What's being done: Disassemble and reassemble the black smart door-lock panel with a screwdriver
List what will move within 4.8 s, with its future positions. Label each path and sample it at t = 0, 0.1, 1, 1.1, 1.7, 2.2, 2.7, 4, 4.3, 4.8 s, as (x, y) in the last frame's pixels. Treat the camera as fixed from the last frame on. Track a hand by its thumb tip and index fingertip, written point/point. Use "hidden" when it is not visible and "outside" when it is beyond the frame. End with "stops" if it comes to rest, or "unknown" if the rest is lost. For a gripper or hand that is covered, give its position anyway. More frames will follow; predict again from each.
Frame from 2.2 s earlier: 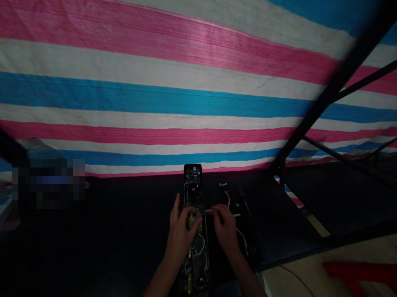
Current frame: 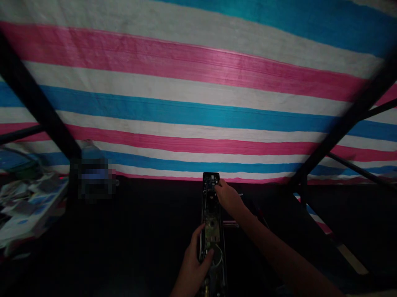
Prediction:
left hand: (209, 248)/(205, 226) (209, 250)/(205, 226) (210, 253)/(205, 227) (211, 253)/(205, 227) (211, 254)/(199, 222) (209, 258)/(200, 223) (209, 257)/(199, 224) (210, 254)/(200, 223) (201, 250)/(195, 227) (176, 243)/(177, 241)
right hand: (217, 191)/(214, 193) (216, 192)/(214, 193) (216, 193)/(212, 195) (216, 193)/(211, 193) (216, 193)/(213, 193) (216, 193)/(214, 193) (216, 193)/(213, 195) (215, 193)/(214, 194) (223, 206)/(221, 196) (236, 240)/(231, 227)

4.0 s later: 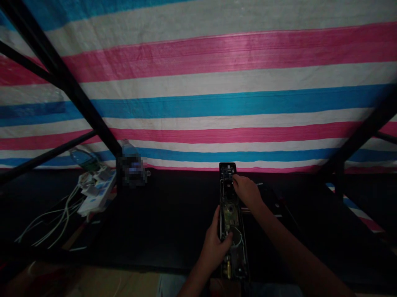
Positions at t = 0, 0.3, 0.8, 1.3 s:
white ribbon cable: hidden hidden (257, 220) (240, 218)
left hand: (229, 234)/(219, 207) (221, 229)/(215, 210) (199, 220)/(200, 220) (233, 242)/(235, 238)
right hand: (233, 181)/(232, 182) (241, 192)/(239, 183) (254, 221)/(249, 211) (281, 237)/(278, 233)

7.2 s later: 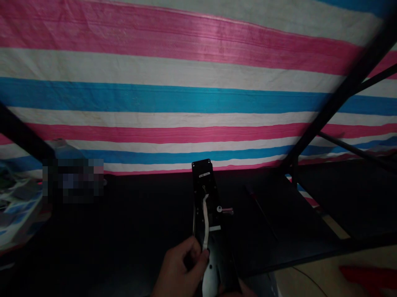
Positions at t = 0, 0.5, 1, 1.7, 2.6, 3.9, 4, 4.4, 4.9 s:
black lock cover plate: hidden (206, 232) (203, 225) (206, 220) (205, 222) stops
screwdriver with purple and red handle: (258, 205) (258, 205) (258, 205) (258, 205) (258, 205) (258, 204) (258, 204) (270, 213) (267, 213)
left hand: (209, 254)/(198, 269) (190, 224)/(189, 220) (196, 225)/(192, 214) (201, 225)/(193, 212) (195, 228)/(192, 218) (146, 217)/(147, 216) (145, 216)/(147, 216) (144, 215)/(147, 217) (147, 214)/(152, 213)

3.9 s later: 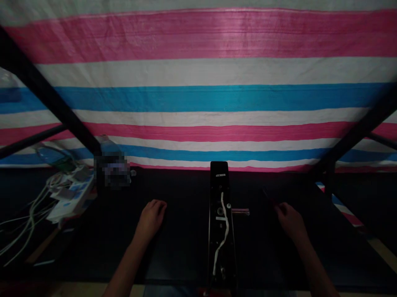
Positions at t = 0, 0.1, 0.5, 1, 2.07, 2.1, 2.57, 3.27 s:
screwdriver with purple and red handle: (277, 210) (277, 209) (291, 221) (288, 221) (289, 221) (289, 221) (292, 221) (276, 240)
left hand: (164, 206)/(166, 206) (164, 205)/(166, 206) (163, 205)/(165, 207) (166, 204)/(170, 203) (169, 206)/(172, 205) (169, 206)/(172, 205) (171, 205)/(171, 206) (215, 239)/(213, 240)
right hand: (274, 204)/(274, 207) (276, 206)/(276, 210) (287, 217)/(286, 219) (287, 217)/(286, 219) (286, 216)/(285, 219) (286, 217)/(285, 219) (289, 217)/(287, 219) (266, 235)/(263, 235)

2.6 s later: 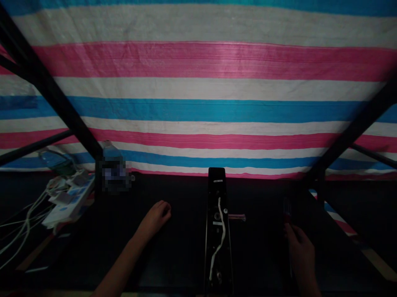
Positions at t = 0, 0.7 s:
screwdriver with purple and red handle: (288, 229) (271, 243)
left hand: (171, 211)/(171, 212) (214, 243)/(212, 245)
right hand: (286, 225)/(285, 228) (262, 240)/(259, 240)

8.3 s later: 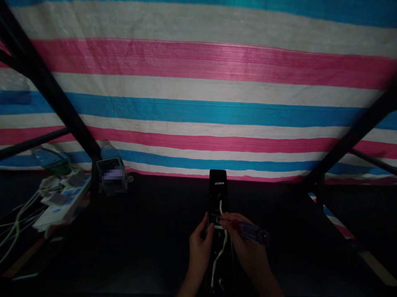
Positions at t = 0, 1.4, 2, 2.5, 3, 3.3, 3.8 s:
screwdriver with purple and red handle: (236, 225) (235, 226) (232, 216) (240, 210) (258, 216) (263, 229) hidden
left hand: (214, 224)/(209, 214) (214, 224)/(209, 213) (214, 224)/(209, 213) (212, 223)/(207, 211) (210, 221)/(210, 218) (213, 249)/(214, 256) (213, 270)/(212, 283)
right hand: (224, 223)/(221, 220) (224, 223)/(222, 221) (222, 216)/(219, 214) (228, 209)/(224, 209) (248, 215)/(239, 217) (258, 229)/(249, 231) unknown

